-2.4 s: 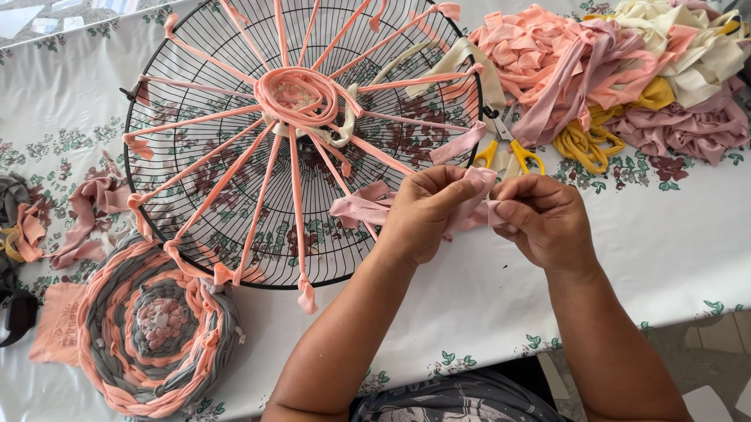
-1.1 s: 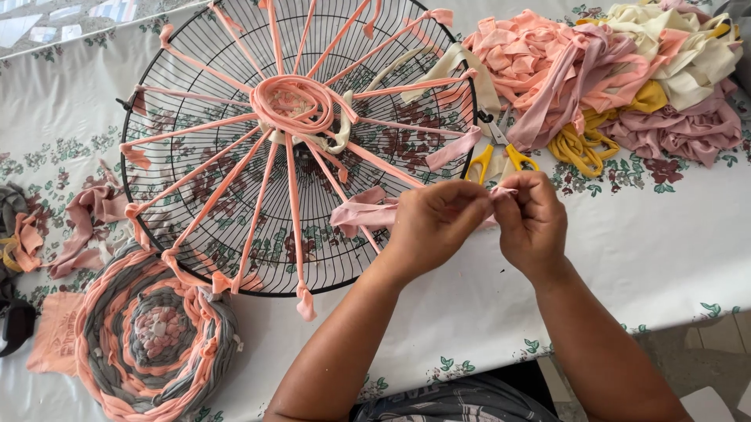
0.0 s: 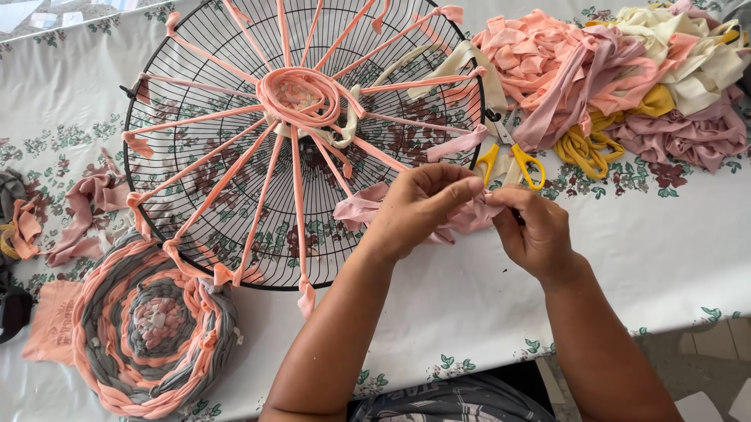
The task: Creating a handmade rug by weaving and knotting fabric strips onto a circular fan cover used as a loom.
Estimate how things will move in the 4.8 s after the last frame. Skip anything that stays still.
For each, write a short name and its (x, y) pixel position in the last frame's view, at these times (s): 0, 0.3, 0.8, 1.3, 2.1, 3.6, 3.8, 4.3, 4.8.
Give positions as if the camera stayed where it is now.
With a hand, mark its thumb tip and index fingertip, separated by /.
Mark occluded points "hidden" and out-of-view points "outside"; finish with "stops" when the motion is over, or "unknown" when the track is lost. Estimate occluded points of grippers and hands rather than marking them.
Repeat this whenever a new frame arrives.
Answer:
light pink fabric strip: (473, 211) (473, 212) (476, 210) (481, 212) (466, 193) (437, 177) (445, 181) (463, 205) (461, 195)
left hand: (475, 187)/(475, 187) (468, 191)/(471, 193) (470, 196)/(480, 204) (482, 191)/(486, 195) (438, 170)/(433, 160) (338, 141)/(339, 135) (373, 159)/(372, 152) (443, 184)/(446, 186) (456, 186)/(462, 190)
right hand: (492, 204)/(487, 200) (494, 204)/(490, 202) (489, 202)/(484, 203) (488, 201)/(488, 202) (488, 198)/(486, 205) (544, 178)/(519, 145) (544, 167)/(526, 134) (492, 181)/(487, 172) (468, 194)/(464, 184)

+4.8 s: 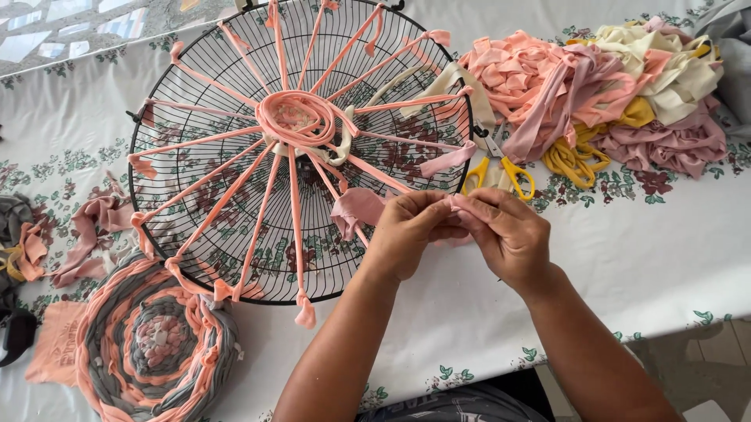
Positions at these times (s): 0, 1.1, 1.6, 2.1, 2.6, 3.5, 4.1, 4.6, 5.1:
light pink fabric strip: (455, 211) (461, 220) (466, 220) (392, 214) (479, 225) (469, 226) (468, 223) (471, 231) (472, 228)
left hand: (450, 202)/(456, 206) (457, 203)/(458, 207) (465, 212)/(461, 216) (477, 219)/(477, 223) (468, 219)/(473, 214) (459, 216)/(463, 212) (455, 204)/(467, 205) (461, 209)/(469, 213) (465, 209)/(464, 211)
right hand: (461, 210)/(457, 201) (466, 209)/(474, 207) (473, 208)/(475, 209) (479, 206)/(475, 203) (483, 216)/(480, 210) (475, 212)/(476, 205) (471, 216)/(471, 212) (478, 217)/(479, 217) (469, 208)/(469, 212)

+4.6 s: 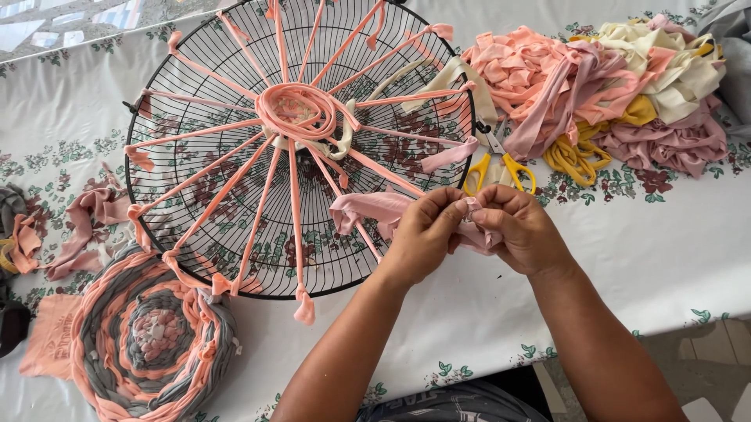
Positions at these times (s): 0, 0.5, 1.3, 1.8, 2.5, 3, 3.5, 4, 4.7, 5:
light pink fabric strip: (472, 225) (473, 222) (466, 232) (454, 224) (437, 230) (462, 242) (446, 233) (465, 243) (442, 238) (470, 251)
left hand: (463, 203)/(471, 207) (466, 203)/(465, 204) (458, 217)/(467, 212) (433, 190)/(438, 184) (217, 103)/(236, 112) (458, 208)/(457, 148) (334, 117)/(346, 113) (464, 224)/(463, 201) (408, 163)/(408, 147) (470, 229)/(474, 229)
right hand: (479, 212)/(480, 212) (471, 202)/(470, 206) (476, 218)/(469, 222) (472, 215)/(465, 216) (480, 213)/(472, 217) (489, 219)/(478, 219) (491, 214)/(483, 221) (483, 223)/(475, 227) (500, 225)/(491, 228) (495, 232)/(486, 234)

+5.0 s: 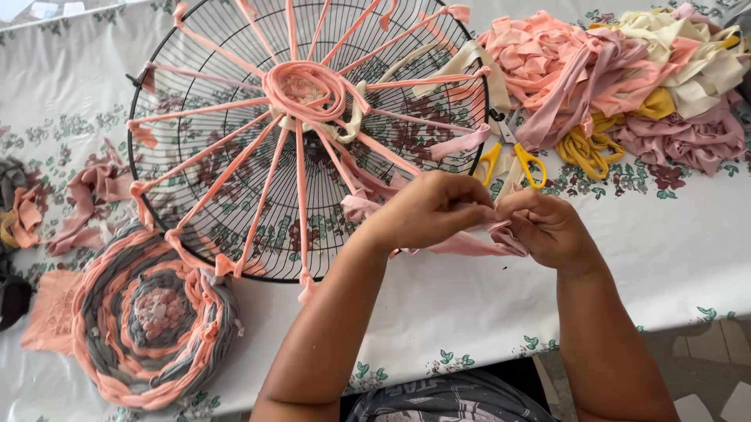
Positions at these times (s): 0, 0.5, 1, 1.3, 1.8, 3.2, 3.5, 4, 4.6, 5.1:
light pink fabric strip: (481, 239) (473, 235) (485, 210) (489, 206) (482, 211) (475, 222) (477, 220) (470, 213) (482, 218) (477, 215)
left hand: (483, 216)/(487, 216) (474, 212)/(470, 211) (463, 204)/(462, 199) (471, 204)/(471, 197) (466, 207)/(470, 204) (467, 193)/(462, 205) (467, 191)/(459, 206) (461, 214)/(472, 184) (477, 216)/(483, 205) (439, 211)/(449, 202)
right hand: (507, 221)/(497, 223) (494, 221)/(486, 221) (500, 204)/(498, 173) (471, 217)/(492, 197) (487, 198)/(493, 198) (480, 215)/(484, 198) (493, 192)/(488, 204) (482, 218)/(489, 205) (489, 214)/(496, 207) (504, 207)/(509, 201)

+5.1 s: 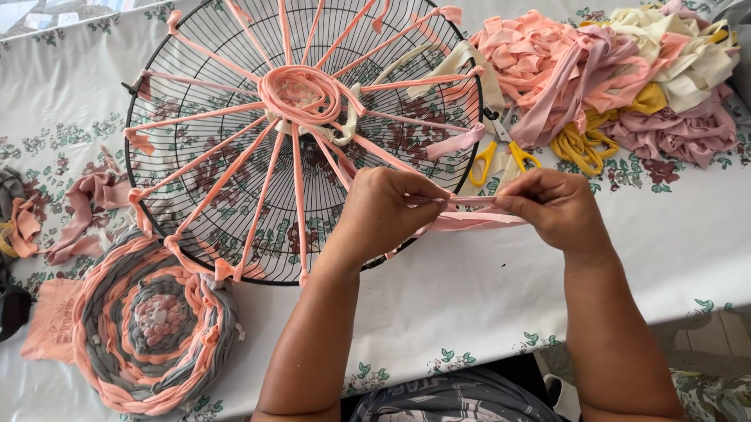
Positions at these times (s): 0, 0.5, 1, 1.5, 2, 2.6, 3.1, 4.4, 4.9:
light pink fabric strip: (472, 211) (463, 213) (468, 216) (470, 220) (472, 213) (470, 221) (467, 222) (454, 191) (445, 193)
left hand: (434, 207)/(444, 198) (449, 205)/(456, 177) (441, 198)/(453, 175) (455, 202)/(462, 193) (436, 192)/(438, 183) (459, 209)/(459, 211) (443, 214)/(440, 224) (418, 192)/(392, 193) (408, 218)/(393, 237)
right hand: (499, 203)/(504, 197) (444, 227)/(457, 178) (484, 215)/(481, 204) (476, 216)/(479, 192) (495, 201)/(493, 194) (472, 213)/(475, 204) (478, 218)/(482, 214) (493, 94)/(493, 107) (480, 97)/(471, 100)

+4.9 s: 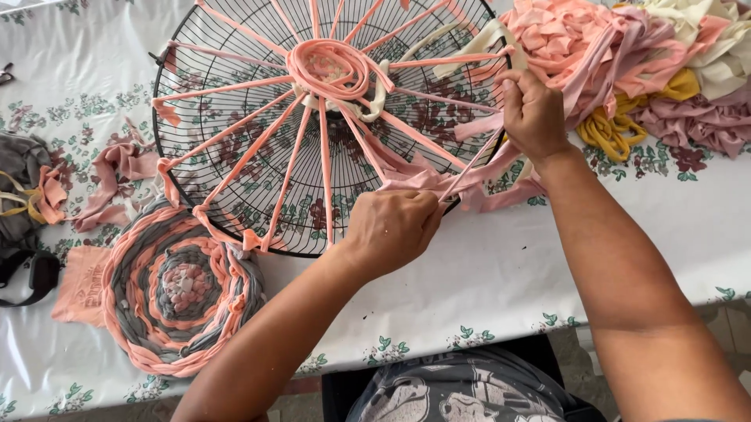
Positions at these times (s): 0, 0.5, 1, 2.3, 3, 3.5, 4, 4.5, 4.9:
light pink fabric strip: (469, 178) (472, 174) (468, 176) (489, 179) (492, 169) (482, 193) (472, 164) (486, 167) (470, 161)
left hand: (435, 202)/(418, 220) (450, 194)/(439, 135) (431, 127)/(451, 138) (493, 132)/(479, 161) (481, 180)/(462, 234) (465, 176)/(445, 96) (449, 125)/(471, 156) (464, 184)/(446, 240) (448, 163)/(413, 184)
right hand: (508, 82)/(498, 84) (477, 95)/(457, 83) (486, 92)/(461, 71) (469, 87)/(450, 58) (508, 85)/(487, 88) (468, 103)/(453, 92) (502, 81)/(479, 75) (524, 89)/(508, 98) (496, 99)/(492, 99)

